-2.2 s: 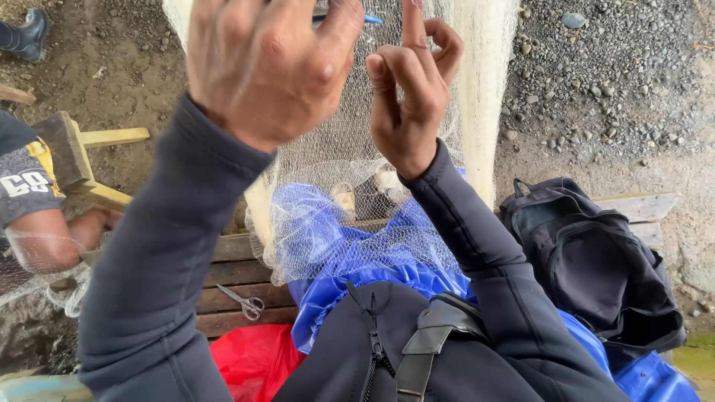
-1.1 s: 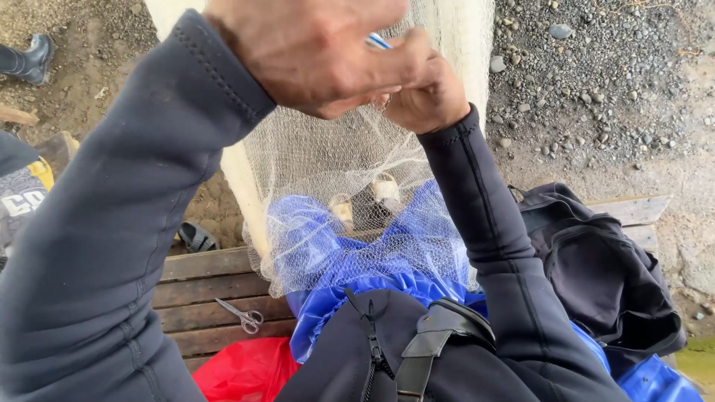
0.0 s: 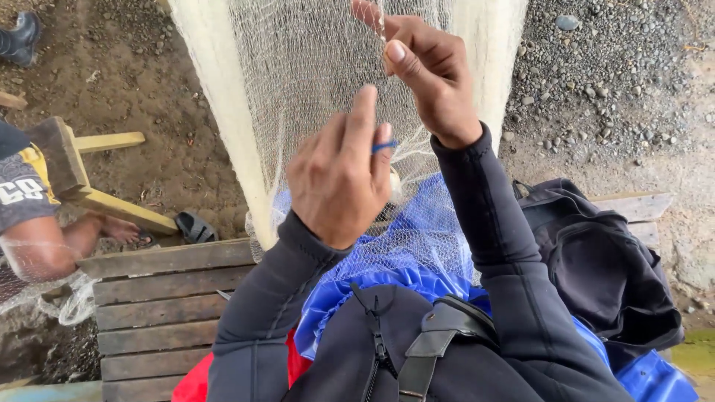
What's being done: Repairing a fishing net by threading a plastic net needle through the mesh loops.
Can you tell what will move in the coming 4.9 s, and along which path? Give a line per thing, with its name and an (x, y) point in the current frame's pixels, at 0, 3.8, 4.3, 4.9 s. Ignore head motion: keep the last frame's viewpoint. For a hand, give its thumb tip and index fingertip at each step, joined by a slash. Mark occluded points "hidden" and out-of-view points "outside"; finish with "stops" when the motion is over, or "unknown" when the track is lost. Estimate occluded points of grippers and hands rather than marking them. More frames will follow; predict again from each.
blue plastic net needle: (378, 146) (373, 19) (397, 40) (348, 101)
white fishing net: (341, 95) (358, 146) (370, 150) (374, 118)
left hand: (385, 128)/(369, 87) (391, 45)/(396, 48) (432, 42)/(418, 56) (365, 127)/(340, 79)
right hand: (390, 46)/(397, 75) (405, 77)/(375, 82) (407, 80)/(405, 85) (395, 60)/(365, 76)

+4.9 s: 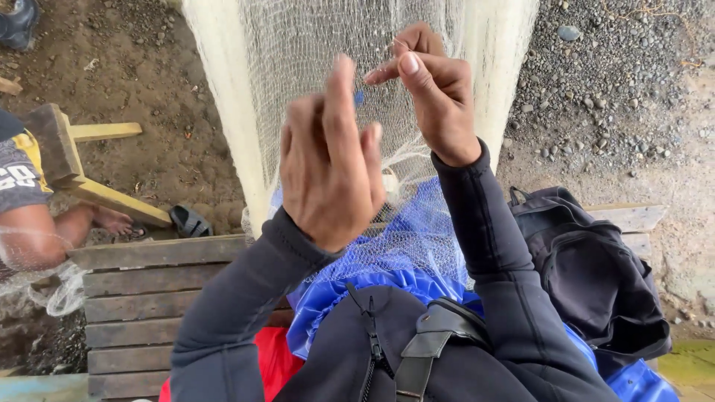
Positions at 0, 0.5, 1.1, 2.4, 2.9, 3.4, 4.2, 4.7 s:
blue plastic net needle: (356, 99) (404, 188) hidden (386, 41) (338, 42) (332, 53) (289, 33) (308, 30)
white fishing net: (380, 117) (349, 123) (356, 123) (384, 143) (371, 139) (361, 136) (347, 118) (345, 126)
left hand: (372, 127)/(349, 77) (398, 170)/(408, 143) (401, 182)/(418, 150) (437, 38)/(420, 37) (368, 25)/(360, 26) (376, 40)/outside (318, 22)/(317, 38) (319, 34)/(317, 22)
right hand: (405, 60)/(373, 75) (403, 65)/(373, 89) (412, 69)/(382, 79) (481, 84)/(425, 99) (430, 81)/(389, 86) (394, 67)/(387, 22) (383, 16)/outside (355, 50)/outside

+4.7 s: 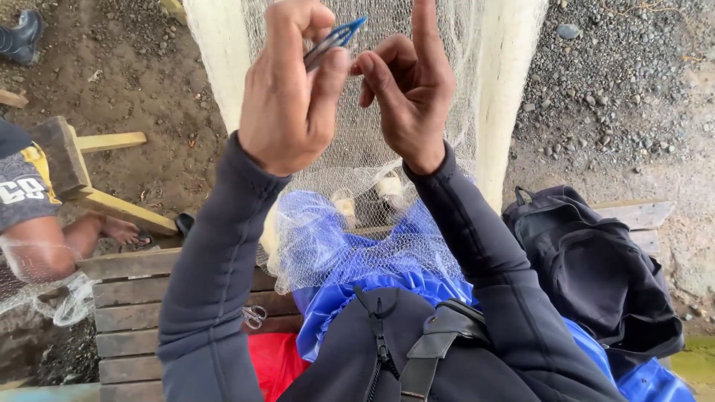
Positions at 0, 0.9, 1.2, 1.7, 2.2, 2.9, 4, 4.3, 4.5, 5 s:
blue plastic net needle: (326, 45) (390, 209) (312, 116) (341, 42) (382, 48) (409, 50) (337, 61) (340, 75) (338, 107) (391, 157)
white fishing net: (357, 134) (368, 124) (366, 133) (375, 150) (369, 145) (375, 154) (379, 140) (384, 142) (383, 141) (360, 110)
left hand: (337, 49)/(335, 36) (429, 227)/(414, 208) (317, 120)/(310, 119) (374, 17)/(362, 40) (379, 39)/(365, 35) (428, 75)/(439, 37) (389, 65)/(423, 66) (396, 72)/(434, 76) (383, 91)/(411, 73) (354, 159)/(367, 140)
right hand: (367, 60)/outside (439, 57)/outside (473, 76)/(440, 1) (467, 101)/(443, 8) (476, 83)/(433, 8) (487, 55)/(429, 2) (409, 65)/(438, 3) (414, 72)/(445, 9) (424, 61)/(464, 4) (426, 62)/outside

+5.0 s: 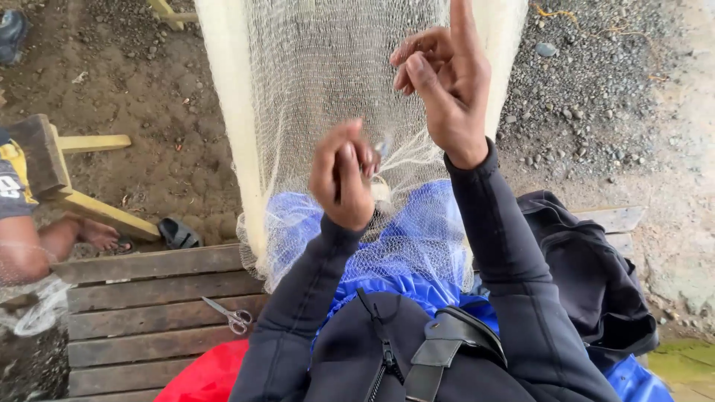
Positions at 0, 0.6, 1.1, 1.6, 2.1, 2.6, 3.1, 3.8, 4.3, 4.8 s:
blue plastic net needle: (381, 151) (386, 171) (386, 171) (386, 171) (386, 171) (386, 171) (386, 171) (386, 171) (386, 171) (332, 204)
white fishing net: (352, 100) (334, 134) (357, 190) (374, 179) (363, 163) (355, 157) (362, 119) (368, 114) (325, 96) (325, 96)
left hand: (346, 145)/(358, 125) (297, 263)/(285, 262) (262, 297)/(240, 291) (264, 266)/(261, 267) (283, 242)/(284, 231) (293, 239)/(291, 230) (286, 259)/(287, 254) (264, 255)/(285, 253) (271, 239)/(279, 241) (329, 218)/(328, 205)
right hand: (415, 56)/outside (410, 64)/(404, 28) (427, 100)/(417, 55) (418, 91)/(414, 66) (388, 102)/(369, 59) (385, 91)/(350, 64) (414, 157)/(401, 137) (444, 203)/(448, 184) (419, 174)/(420, 167) (326, 56)/outside

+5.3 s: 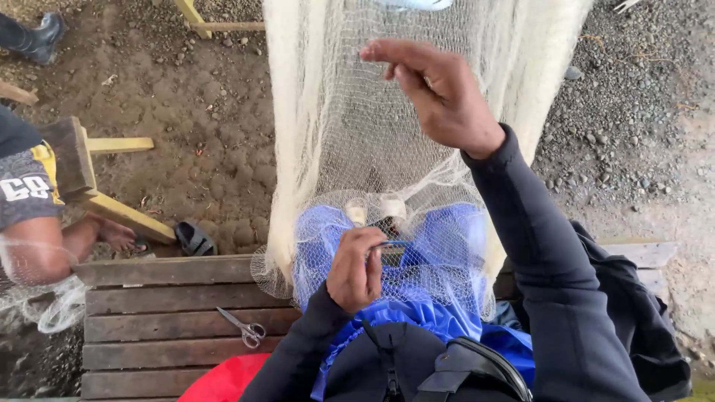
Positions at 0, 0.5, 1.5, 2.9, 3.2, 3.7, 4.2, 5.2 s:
blue plastic net needle: (385, 243) (310, 230) hidden (336, 158) (309, 183) (385, 174) (445, 206) (490, 229)
white fishing net: (397, 134) (387, 143) (416, 153) (407, 140) (408, 141) (397, 124) (403, 146) (391, 147)
left hand: (376, 253)/(382, 240) (316, 240)/(313, 227) (361, 24)/(348, 53) (324, 165)/(342, 131) (307, 154)/(279, 103) (408, 157)/(418, 130) (490, 193)/(483, 184) (540, 215)/(534, 213)
right hand: (399, 65)/(368, 52) (401, 45)/(381, 33) (410, 73)/(409, 82) (386, 70)/(386, 72) (389, 70)/(389, 76) (382, 70)/(384, 70) (391, 80)/(391, 74) (389, 83)/(390, 78)

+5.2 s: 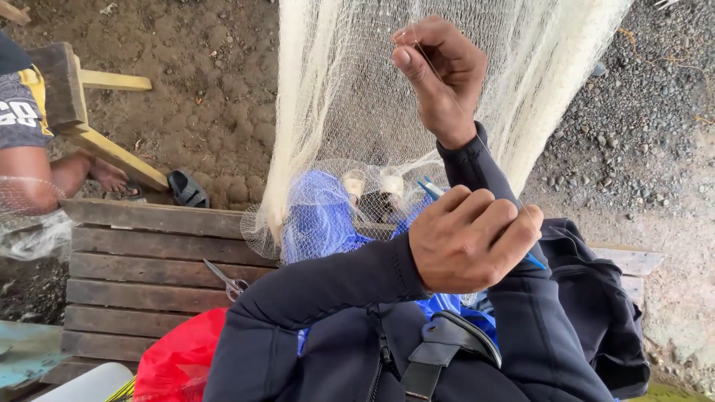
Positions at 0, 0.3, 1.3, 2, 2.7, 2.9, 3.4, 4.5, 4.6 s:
blue plastic net needle: (480, 223) (478, 226) (372, 16) (406, 51) (397, 104) (406, 152) (427, 167) (349, 120) (346, 91)
white fishing net: (391, 123) (394, 123) (400, 130) (404, 137) (417, 131) (397, 107) (403, 110) (418, 130) (417, 137)
left hand: (534, 216)/(528, 213) (534, 219)/(526, 216) (377, 6)/(378, 12) (420, 76)/(428, 51) (406, 116)/(394, 78) (433, 143)/(443, 113) (469, 169)/(474, 123) (409, 158)/(401, 122) (397, 118)/(388, 102)
right hand: (399, 52)/(402, 47) (416, 59)/(417, 45) (442, 42)/(423, 45) (434, 48)/(422, 53) (426, 49)/(411, 59) (432, 49)/(419, 64) (425, 77)/(431, 75) (474, 48)/(441, 65) (471, 49)/(439, 66)

